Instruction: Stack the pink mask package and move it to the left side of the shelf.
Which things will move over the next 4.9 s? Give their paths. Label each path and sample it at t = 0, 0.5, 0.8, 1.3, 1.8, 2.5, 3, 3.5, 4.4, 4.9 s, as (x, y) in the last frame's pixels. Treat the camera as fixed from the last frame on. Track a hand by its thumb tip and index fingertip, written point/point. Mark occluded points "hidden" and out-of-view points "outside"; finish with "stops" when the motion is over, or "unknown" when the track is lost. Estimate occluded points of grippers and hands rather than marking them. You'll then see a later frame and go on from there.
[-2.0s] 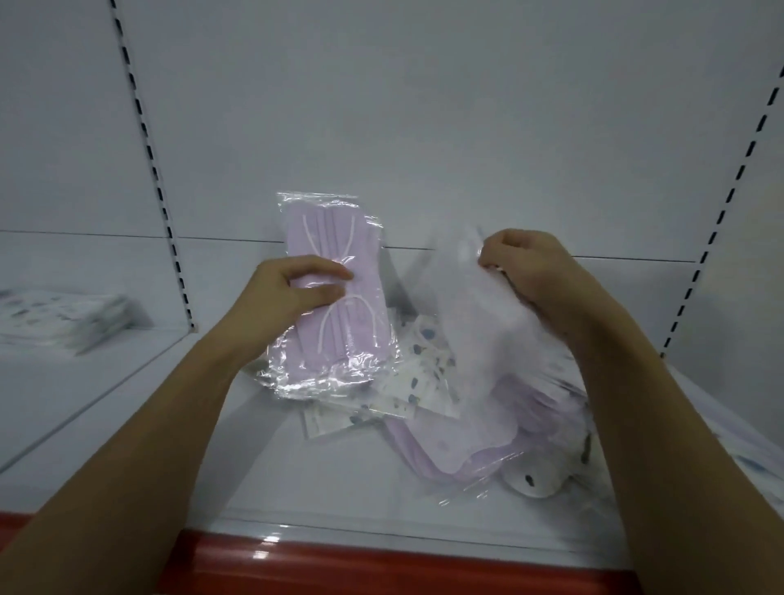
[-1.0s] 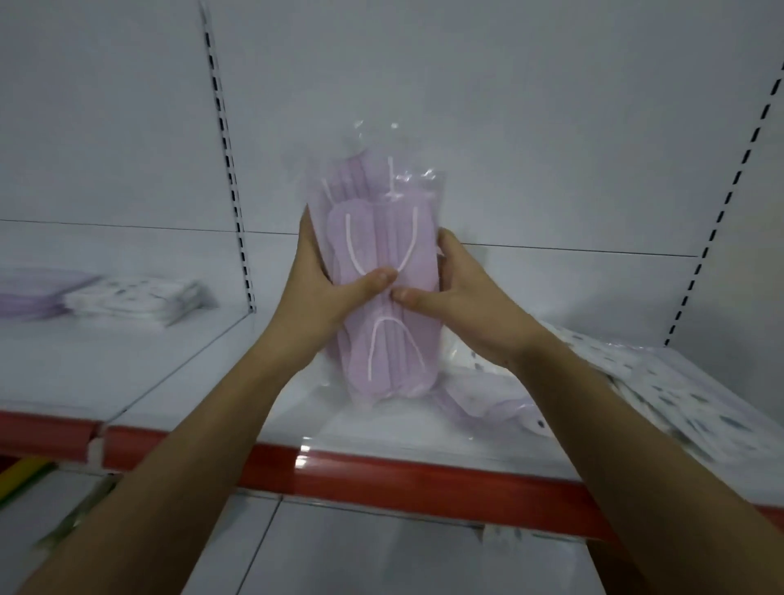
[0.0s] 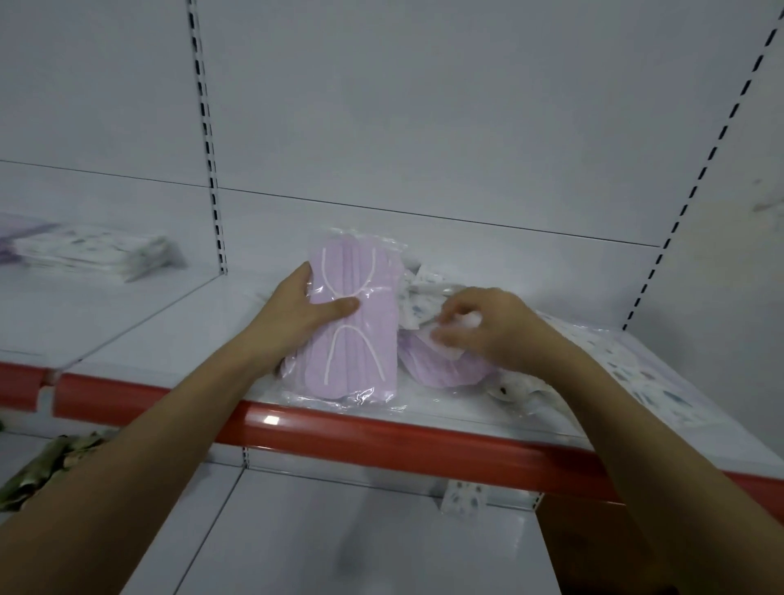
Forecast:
stack of pink mask packages: (348, 319) (345, 319) (348, 316) (337, 307) (333, 298) (339, 305) (338, 317) (357, 261) (358, 289) (299, 219)
pink mask package: (447, 350) (453, 337) (477, 302) (354, 352) (335, 302) hidden hidden hidden hidden hidden
pink mask package: hidden hidden (461, 355) (461, 355) (461, 355) (486, 315) (344, 314) (350, 274) hidden hidden
left hand: (364, 298)/(343, 270) (356, 300)/(345, 271) (354, 298)/(344, 270) (334, 263)/(348, 272) (334, 288)/(313, 271) (344, 290)/(316, 270) (316, 255)/(341, 280) (357, 261)/(338, 233) (372, 231)/(328, 183) (289, 172)/(277, 178)
right hand: (432, 334)/(443, 326) (455, 331)/(462, 328) (468, 268)/(487, 285) (365, 276)/(373, 276) (413, 307)/(434, 312) (481, 276)/(487, 290) (354, 315)/(362, 315) (362, 252)/(389, 222) (346, 331)/(361, 284) (340, 250)/(354, 236)

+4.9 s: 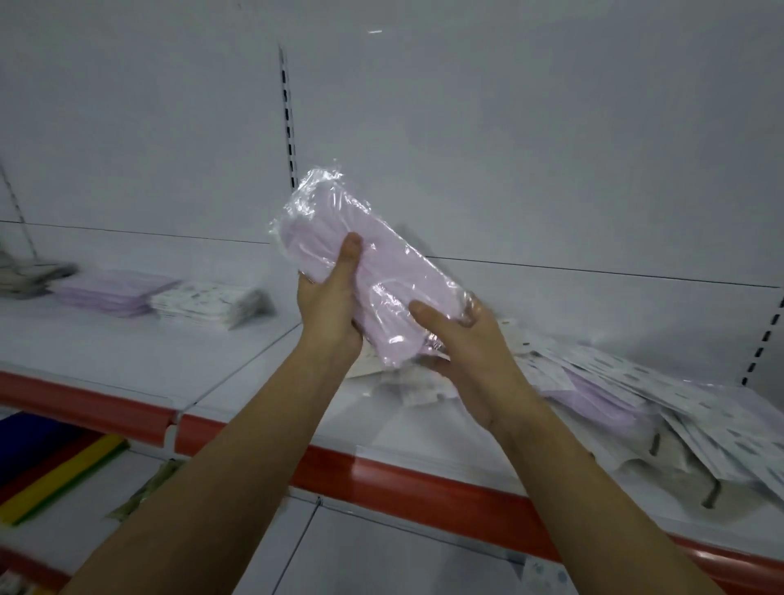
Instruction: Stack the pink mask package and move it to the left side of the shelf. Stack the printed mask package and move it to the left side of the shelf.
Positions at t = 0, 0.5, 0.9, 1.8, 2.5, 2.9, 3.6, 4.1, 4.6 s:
stack of pink mask packages: (370, 272) (224, 250) (112, 247) (132, 276) (117, 273) stops
stack of printed mask packages: hidden hidden hidden hidden (448, 343) (448, 343) (377, 312) (408, 314) (371, 296)
printed mask package: hidden hidden hidden hidden hidden hidden (466, 324) (408, 310) hidden
printed mask package: hidden hidden hidden hidden hidden hidden (415, 331) (415, 331) (431, 302)
left hand: (364, 239)/(352, 243) (127, 237)/(109, 233) (34, 242)/(41, 234) (99, 252)/(108, 254) (272, 288)/(274, 299) (414, 334)/(419, 333) (371, 291)/(350, 255) (402, 310)/(403, 295) (364, 291)/(377, 276)
right hand: (409, 308)/(422, 292) (223, 268)/(229, 269) (106, 246)/(139, 213) (126, 249)/(145, 255) (277, 288)/(286, 305) (491, 326)/(482, 335) (446, 309)/(463, 297) (428, 256)/(439, 279) (458, 297)/(480, 276)

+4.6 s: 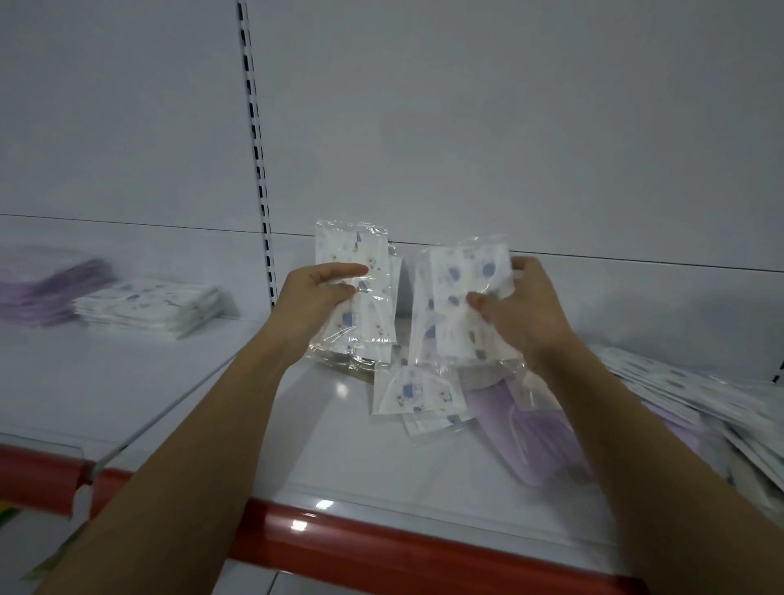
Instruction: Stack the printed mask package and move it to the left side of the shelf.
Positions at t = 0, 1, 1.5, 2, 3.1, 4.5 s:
stack of printed mask packages: (355, 292) (363, 292) (341, 270) (333, 296) (318, 301) (348, 328)
printed mask package: (416, 386) (452, 294) (344, 272) hidden hidden hidden
beige mask package: hidden hidden (447, 366) (463, 279) (585, 376) (585, 376)
printed mask package: hidden hidden hidden (428, 392) (428, 377) (347, 345)
left hand: (353, 286)/(369, 268) (361, 264)/(372, 247) (331, 266)/(291, 195) (322, 283)/(338, 260) (302, 290)/(318, 257) (362, 291)/(359, 313)
right hand: (469, 292)/(495, 266) (465, 259)/(484, 242) (442, 345)/(444, 299) (480, 253)/(494, 278) (404, 363)/(406, 344) (351, 327)/(346, 324)

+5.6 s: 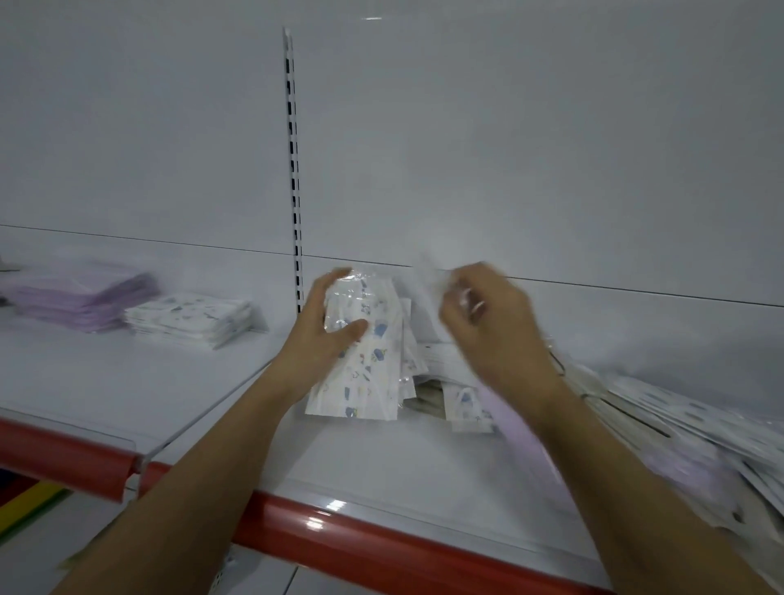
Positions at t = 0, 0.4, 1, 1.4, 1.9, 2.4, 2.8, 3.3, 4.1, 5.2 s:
stack of printed mask packages: (361, 347) (374, 327) (388, 354) (367, 341) (364, 347) (369, 354) (378, 345) (391, 339) (356, 304) (188, 281)
printed mask package: (441, 288) (380, 338) hidden hidden hidden hidden hidden hidden hidden hidden
printed mask package: (468, 407) (468, 407) (468, 409) (467, 410) (482, 401) (451, 281) (391, 337) hidden hidden hidden
left hand: (363, 320)/(359, 274) (374, 322)/(320, 245) (395, 335)/(372, 287) (372, 314)/(353, 287) (367, 322)/(354, 299) (372, 325)/(361, 303) (384, 314)/(368, 292) (384, 308)/(366, 278) (341, 274)/(304, 264) (145, 265)/(122, 248)
right hand: (449, 295)/(446, 300) (400, 314)/(425, 272) (381, 348)/(378, 316) (432, 391)/(445, 367) (470, 391)/(489, 386) (457, 301)/(470, 312) (365, 384)/(378, 383) (392, 342)/(408, 307) (393, 351)/(397, 331) (222, 273)/(247, 254)

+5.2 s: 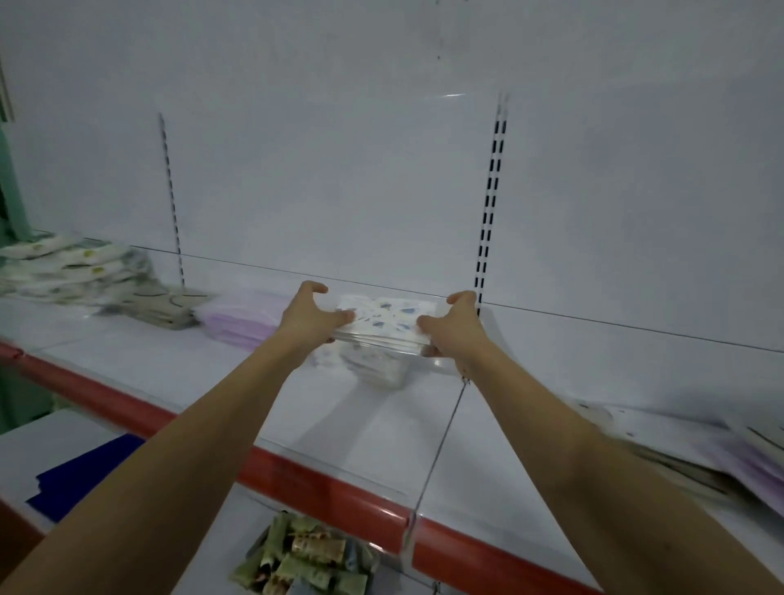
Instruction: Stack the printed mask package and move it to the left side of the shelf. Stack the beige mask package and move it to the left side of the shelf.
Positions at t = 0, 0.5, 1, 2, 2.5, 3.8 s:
stack of printed mask packages: (386, 324) (364, 333) (367, 328) (369, 335) stops
stack of beige mask packages: (680, 464) (680, 464) (680, 464) (680, 464) (646, 462) (558, 330)
left hand: (355, 309)/(329, 290) (336, 322)/(337, 321) (357, 310)/(359, 304) (660, 394)/(658, 405) (685, 461)/(680, 435) (548, 330)/(549, 337)
right hand: (424, 320)/(445, 302) (401, 335)/(403, 331) (405, 308)/(408, 318) (770, 393)/(757, 401) (745, 478)/(717, 434) (642, 442)/(623, 406)

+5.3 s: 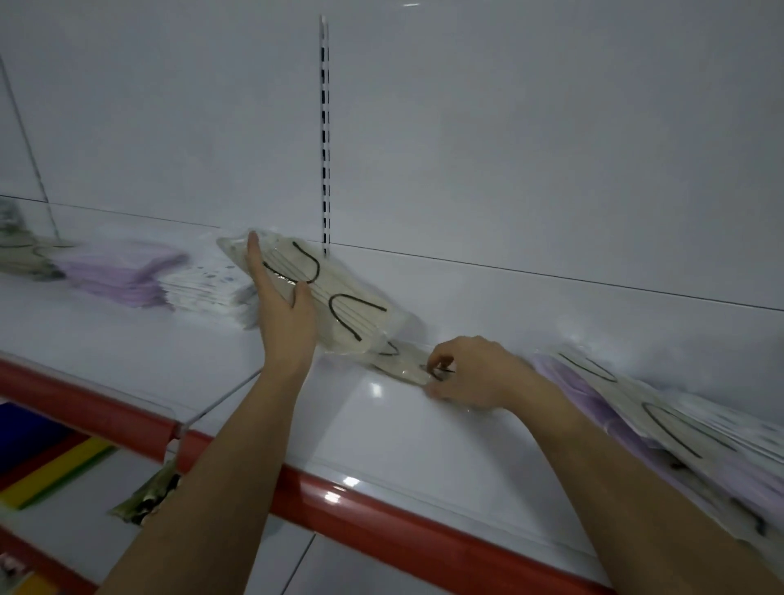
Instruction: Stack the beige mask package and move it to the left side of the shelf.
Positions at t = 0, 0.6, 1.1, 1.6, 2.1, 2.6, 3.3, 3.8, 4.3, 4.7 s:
stack of beige mask packages: (321, 292) (377, 301) (421, 278) (435, 328) (353, 291) (181, 281) outside outside (5, 239) outside
beige mask package: (410, 366) (399, 326) hidden hidden hidden hidden hidden hidden hidden hidden
left hand: (298, 286)/(252, 236) (393, 287)/(394, 293) (418, 295)/(373, 212) (442, 296)/(411, 272) (346, 254)/(329, 265) (107, 258)/(56, 233) outside outside (1, 252)/(18, 233) outside
right hand: (426, 385)/(426, 368) (406, 331)/(412, 328) (445, 285)/(458, 262) (433, 311)/(428, 290) (398, 322)/(394, 305) (242, 287)/(242, 276) outside outside/(1, 224) (20, 249)/(45, 243) outside/(11, 226)

